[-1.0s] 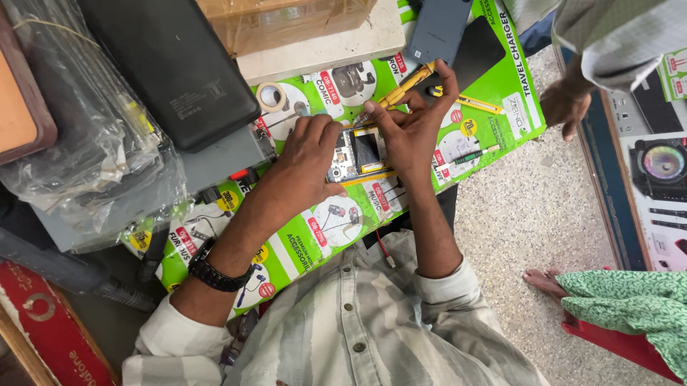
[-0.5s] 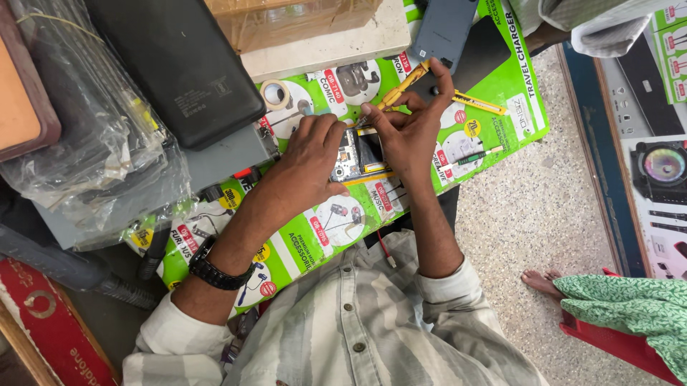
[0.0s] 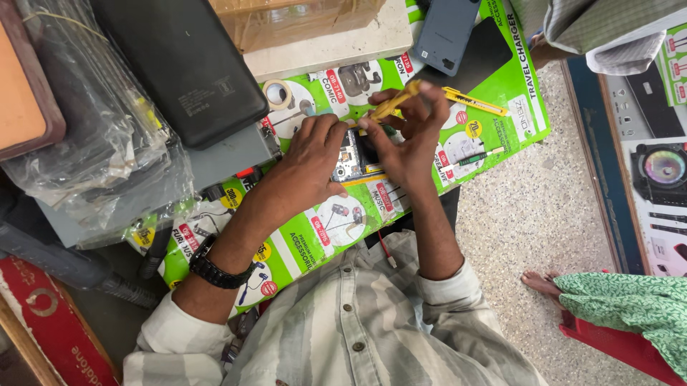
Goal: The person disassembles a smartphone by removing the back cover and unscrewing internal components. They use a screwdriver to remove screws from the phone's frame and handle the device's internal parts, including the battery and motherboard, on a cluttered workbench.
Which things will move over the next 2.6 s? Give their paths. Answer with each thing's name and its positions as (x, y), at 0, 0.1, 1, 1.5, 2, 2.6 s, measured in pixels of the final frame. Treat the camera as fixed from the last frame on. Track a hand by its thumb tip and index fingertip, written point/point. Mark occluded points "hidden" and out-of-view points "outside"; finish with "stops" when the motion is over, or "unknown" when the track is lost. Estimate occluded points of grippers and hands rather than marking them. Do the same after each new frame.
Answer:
yellow screwdriver: (391, 104) (381, 111) (378, 119) (388, 120) (380, 129) (384, 129)
left hand: (343, 195)/(347, 130) (343, 195)/(347, 128) (354, 177)/(349, 118) (347, 192)/(353, 104) (348, 190)/(352, 104) (349, 191)/(354, 109)
right hand: (364, 122)/(417, 82) (364, 131)/(398, 99) (374, 130)/(392, 113) (378, 121)/(412, 114) (379, 136)/(405, 128) (377, 129)/(407, 121)

